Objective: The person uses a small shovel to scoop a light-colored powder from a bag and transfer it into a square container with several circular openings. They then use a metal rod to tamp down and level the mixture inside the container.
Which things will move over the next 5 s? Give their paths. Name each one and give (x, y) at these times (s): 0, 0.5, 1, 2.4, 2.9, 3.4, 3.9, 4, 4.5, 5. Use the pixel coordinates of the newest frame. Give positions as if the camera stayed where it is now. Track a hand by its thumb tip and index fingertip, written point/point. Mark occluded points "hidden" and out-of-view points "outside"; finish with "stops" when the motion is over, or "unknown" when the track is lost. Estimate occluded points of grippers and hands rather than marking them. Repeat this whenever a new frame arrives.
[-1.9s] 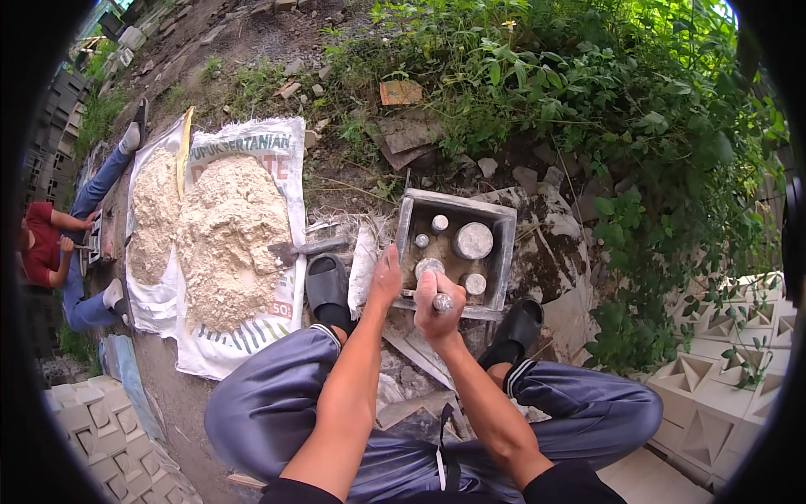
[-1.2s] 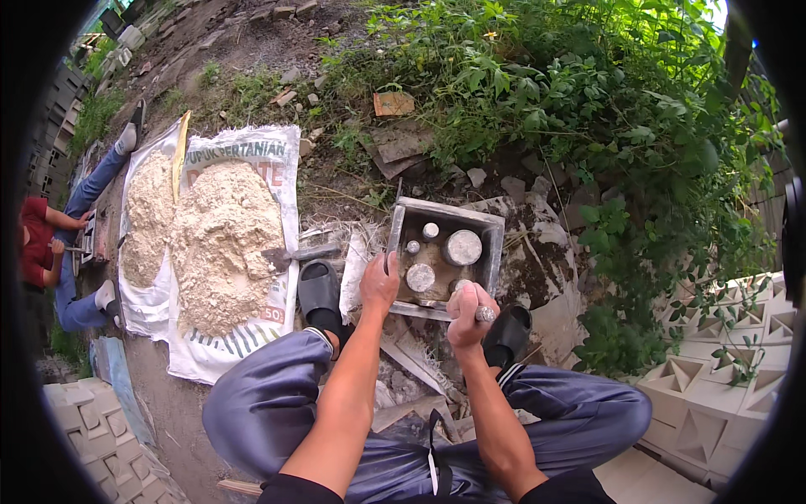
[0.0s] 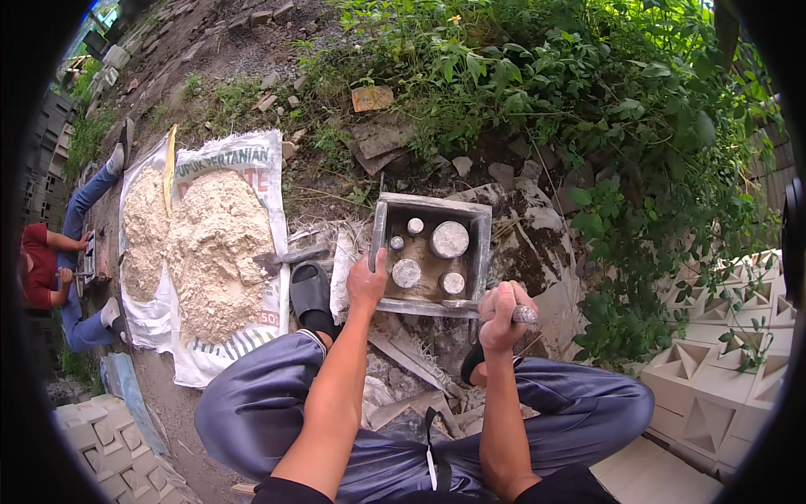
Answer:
metal tamping rod: (491, 310) (472, 309) (451, 301) (475, 299) (492, 304) (493, 308) (489, 318) (494, 315) (480, 313) (505, 312)
right hand: (504, 282)/(495, 310) (481, 283)/(479, 309) (457, 276)/(453, 301) (485, 275)/(486, 301) (503, 279)/(502, 305) (508, 280)/(503, 306) (491, 287)/(480, 313) (496, 285)/(483, 311) (487, 284)/(479, 309) (516, 280)/(512, 309)

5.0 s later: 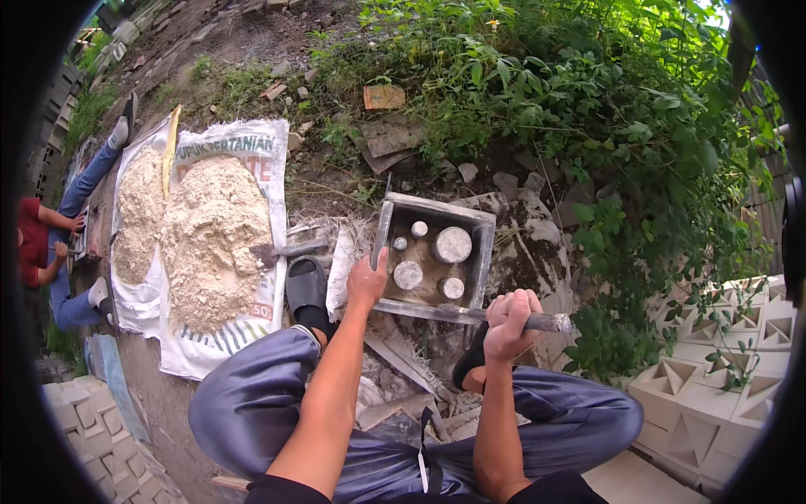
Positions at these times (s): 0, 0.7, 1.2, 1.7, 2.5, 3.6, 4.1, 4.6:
metal tamping rod: (506, 319) (488, 304) (491, 310) (498, 314) (465, 302) (510, 306) (485, 309) (467, 310)
right hand: (519, 288)/(513, 316) (502, 283)/(496, 307) (502, 281)/(497, 306) (509, 285)/(501, 311) (471, 284)/(464, 305) (525, 278)/(519, 304) (493, 284)/(487, 308) (477, 286)/(472, 309)

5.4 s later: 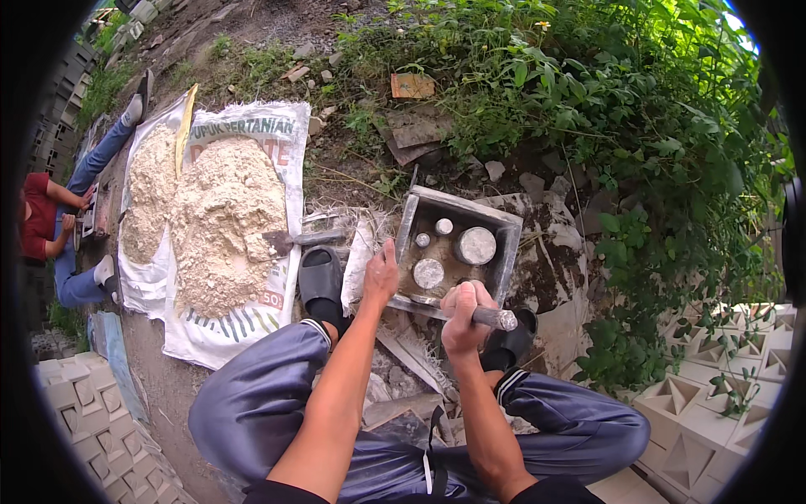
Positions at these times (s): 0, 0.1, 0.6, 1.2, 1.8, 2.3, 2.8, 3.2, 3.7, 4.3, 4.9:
metal tamping rod: (466, 311) (451, 311) (431, 283) (467, 313) (481, 308) (517, 313) (519, 318) (500, 319) (495, 320) (466, 314) (455, 303)
right hand: (462, 283)/(453, 306) (450, 282)/(444, 304) (429, 265)/(424, 287) (463, 283)/(455, 309) (488, 285)/(481, 308) (526, 288)/(520, 313) (527, 288)/(518, 312) (506, 294)/(497, 318) (499, 294)/(487, 318) (469, 286)/(461, 307) (451, 274)/(445, 296)

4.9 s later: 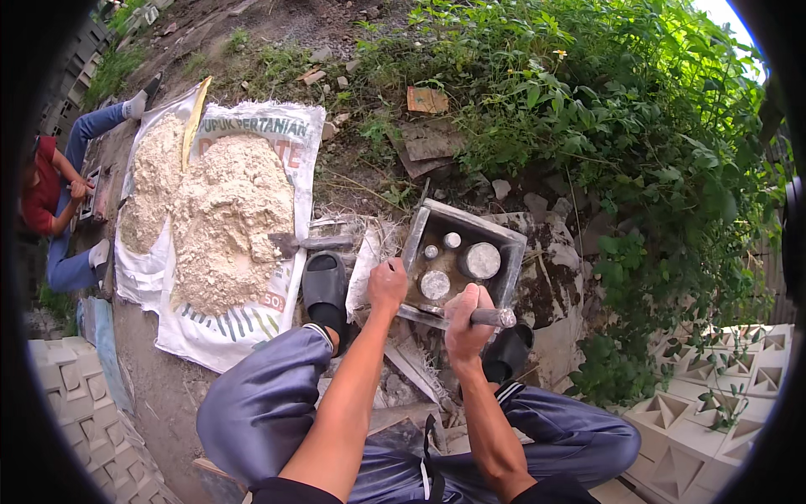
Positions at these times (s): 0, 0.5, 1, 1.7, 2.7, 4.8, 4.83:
metal tamping rod: (467, 314) (461, 310) (435, 311) (526, 335) (505, 330) (484, 319) (484, 312)
left hand: (395, 256)/(395, 268) (398, 259)/(398, 268) (396, 256)/(396, 266) (392, 258)/(392, 268) (392, 257)/(390, 268) (413, 254)/(400, 261) (413, 254)/(400, 262)
right hand: (465, 285)/(457, 306) (461, 284)/(449, 305) (435, 284)/(427, 300) (533, 309)/(522, 331) (514, 308)/(501, 324) (488, 296)/(481, 318) (487, 292)/(481, 315)

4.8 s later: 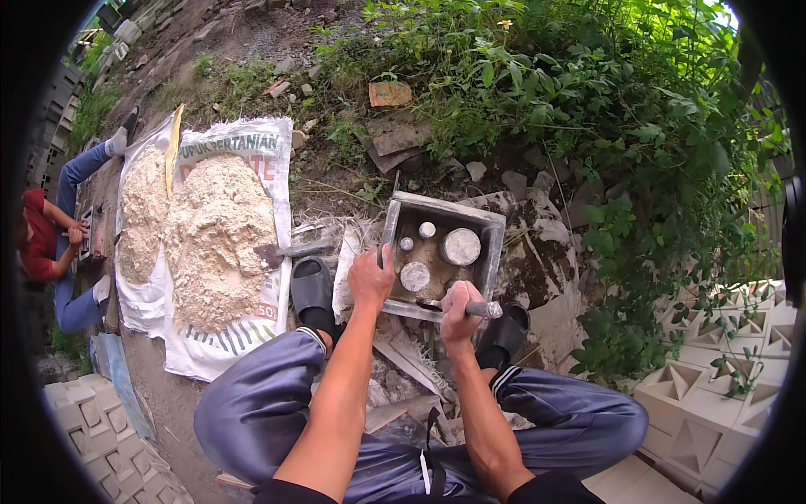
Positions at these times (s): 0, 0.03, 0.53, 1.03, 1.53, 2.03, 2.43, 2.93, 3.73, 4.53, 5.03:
metal tamping rod: (461, 306) (461, 300) (457, 301) (475, 311) (516, 326) (511, 327) (508, 318) (503, 322) (447, 291) (455, 299) (448, 310)
right hand: (462, 282)/(459, 306) (462, 279)/(458, 302) (453, 277)/(446, 299) (480, 288)/(474, 314) (527, 294)/(517, 321) (515, 298)/(503, 325) (514, 294)/(505, 318) (509, 291)/(498, 316) (442, 271)/(440, 297) (456, 270)/(454, 302) (446, 277)/(445, 313)

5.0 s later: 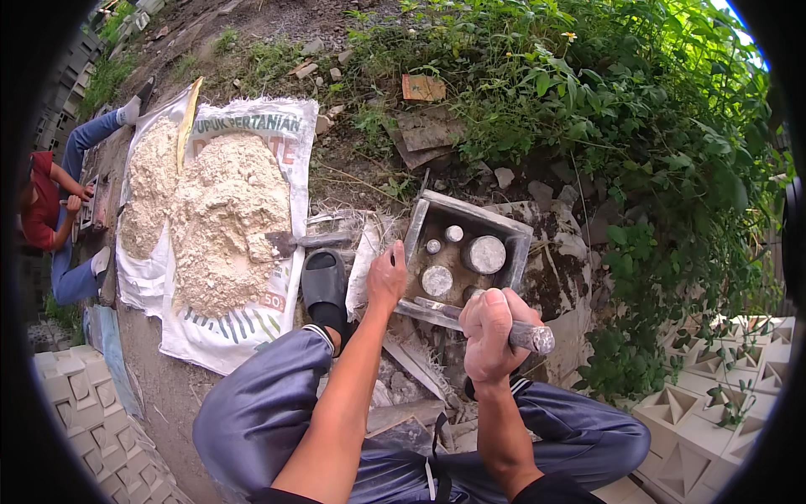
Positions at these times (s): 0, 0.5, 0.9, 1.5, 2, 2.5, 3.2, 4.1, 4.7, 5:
metal tamping rod: (486, 324) (482, 312) (472, 298) (490, 315) (512, 321) (492, 322) (528, 319) (539, 322) (535, 324) (515, 329)
right hand: (489, 290)/(481, 327) (480, 276)/(473, 309) (467, 266)/(464, 297) (486, 280)/(482, 312) (518, 292)/(516, 320) (502, 302)/(495, 326) (532, 287)/(523, 316) (548, 295)/(545, 326) (547, 297)/(540, 324) (522, 311)/(513, 334)

